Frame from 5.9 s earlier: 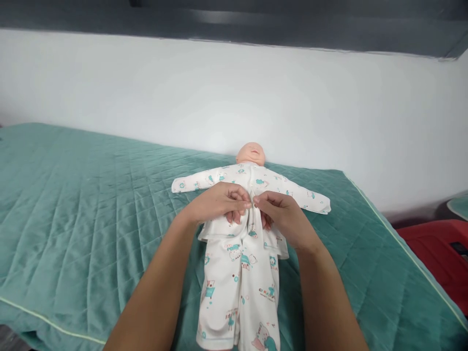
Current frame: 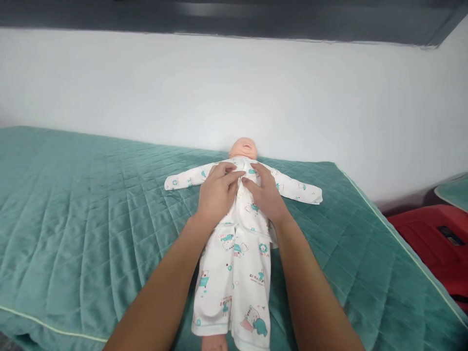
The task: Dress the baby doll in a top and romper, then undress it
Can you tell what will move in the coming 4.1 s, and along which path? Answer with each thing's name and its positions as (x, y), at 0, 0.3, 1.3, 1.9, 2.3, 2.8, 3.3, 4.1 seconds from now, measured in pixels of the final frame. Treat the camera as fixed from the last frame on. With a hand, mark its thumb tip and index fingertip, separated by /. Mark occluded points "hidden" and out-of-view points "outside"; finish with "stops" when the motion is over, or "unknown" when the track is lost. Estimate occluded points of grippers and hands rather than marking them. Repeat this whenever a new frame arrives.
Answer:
left hand: (235, 178)/(246, 174) (234, 177)/(242, 171) (235, 168)/(241, 158) (172, 187)/(176, 171) (165, 180)/(168, 170) (162, 187)/(169, 176) (165, 189)/(166, 181) (170, 220)/(167, 204)
right hand: (245, 178)/(249, 164) (249, 177)/(249, 164) (247, 181)/(245, 167) (302, 200)/(311, 189) (306, 204)/(314, 193) (307, 204)/(316, 194) (307, 204)/(325, 194) (309, 243)/(319, 227)

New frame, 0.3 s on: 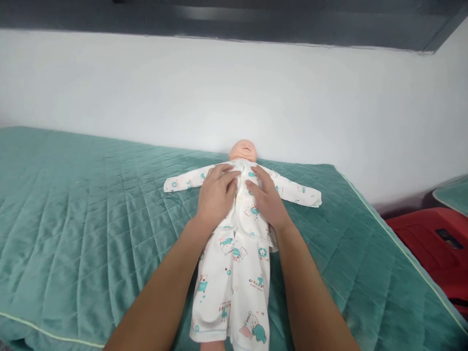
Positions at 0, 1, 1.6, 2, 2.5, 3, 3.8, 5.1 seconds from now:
white printed baby top: (242, 194) (239, 195) (241, 194) (241, 195) (239, 198) (235, 204) stops
left hand: (234, 180)/(242, 173) (234, 171)/(241, 161) (171, 189)/(175, 173) (164, 182)/(167, 172) (162, 189)/(168, 178) (164, 191)/(165, 183) (169, 223)/(166, 207) outside/(217, 327)
right hand: (248, 180)/(249, 166) (247, 184)/(244, 170) (301, 203)/(310, 192) (305, 207)/(313, 196) (307, 207)/(315, 196) (306, 207)/(324, 197) (308, 247)/(318, 230) (232, 343)/(222, 341)

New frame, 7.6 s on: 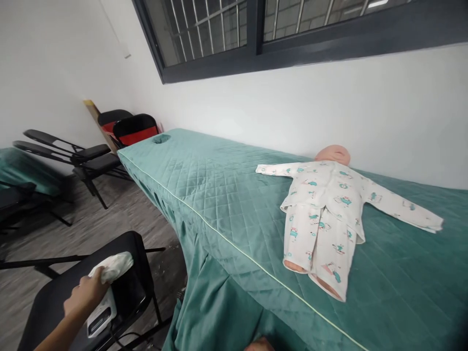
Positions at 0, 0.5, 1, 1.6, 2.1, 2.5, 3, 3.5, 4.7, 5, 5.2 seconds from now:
crumpled cream baby garment: hidden hidden (430, 300) outside outside stops

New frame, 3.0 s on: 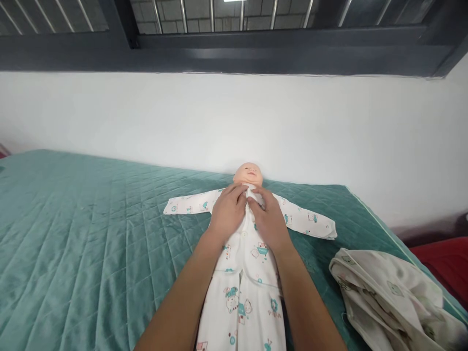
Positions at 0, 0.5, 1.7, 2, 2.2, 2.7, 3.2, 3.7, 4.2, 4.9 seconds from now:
left hand: (243, 193)/(251, 187) (242, 194)/(251, 187) (243, 194)/(251, 189) (243, 193)/(251, 190) (246, 193)/(254, 190) (244, 207)/(251, 206) (243, 210)/(251, 208) (243, 212)/(249, 207) (246, 212)/(250, 215) (243, 236)/(248, 237)
right hand: (251, 197)/(249, 192) (251, 197)/(246, 193) (250, 198)/(246, 189) (252, 197)/(245, 201) (260, 196)/(254, 192) (253, 216)/(251, 203) (255, 223)/(246, 213) (251, 223)/(243, 210) (254, 222)/(253, 216) (249, 233)/(251, 217)

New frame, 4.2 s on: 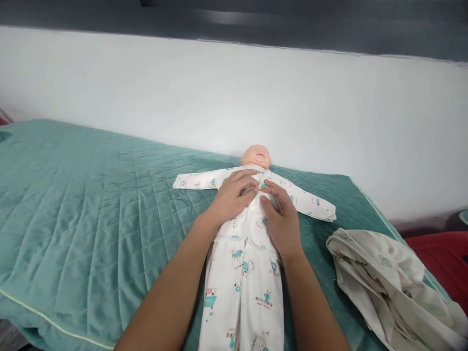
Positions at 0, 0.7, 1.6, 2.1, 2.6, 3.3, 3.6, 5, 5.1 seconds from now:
white printed baby top: (252, 203) (254, 205) (253, 204) (256, 202) (256, 203) (258, 204) (271, 203) (279, 194) (280, 194)
left hand: (256, 188)/(259, 191) (253, 207)/(257, 209) (251, 212)/(252, 211) (255, 207)/(261, 203) (256, 212)/(258, 206) (250, 199)/(243, 198) (234, 172)/(230, 175) (203, 177)/(200, 167) (212, 175)/(212, 168)
right hand: (263, 197)/(262, 191) (258, 207)/(260, 192) (256, 208)/(258, 191) (265, 197)/(263, 190) (262, 198)/(269, 200) (271, 194)/(276, 198) (284, 193)/(290, 201) (277, 195)/(286, 210) (277, 195)/(287, 209)

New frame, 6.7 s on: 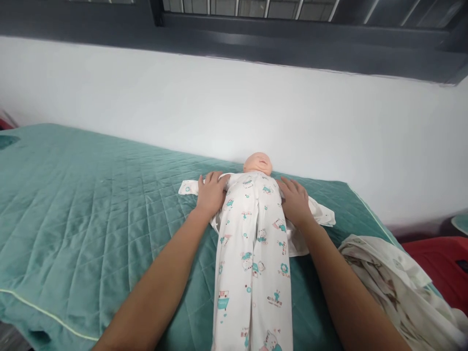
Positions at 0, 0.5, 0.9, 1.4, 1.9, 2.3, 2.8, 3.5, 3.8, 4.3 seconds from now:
white printed baby top: (295, 234) (296, 226) (220, 212) (217, 214) (227, 214) (223, 212) (219, 213) (296, 222) (290, 227) (291, 230)
baby doll in printed romper: (254, 237) (254, 237) (254, 237) (254, 238) (268, 244) (268, 244) (259, 239) (256, 238) (255, 239) (247, 238)
left hand: (221, 188)/(230, 176) (221, 189)/(223, 177) (221, 188)/(222, 176) (220, 187)/(220, 177) (216, 190)/(212, 182) (210, 183)/(206, 181) (211, 184)/(215, 180) (212, 185)/(222, 179) (283, 192)/(282, 197) (291, 199)/(289, 197)
right hand: (285, 198)/(274, 182) (293, 202)/(295, 195) (248, 183)/(243, 172) (225, 189)/(224, 186) (242, 179)/(236, 175) (238, 180)/(233, 175) (255, 175)/(251, 169) (301, 199)/(294, 190) (300, 197)/(294, 194) (300, 196)/(295, 196)

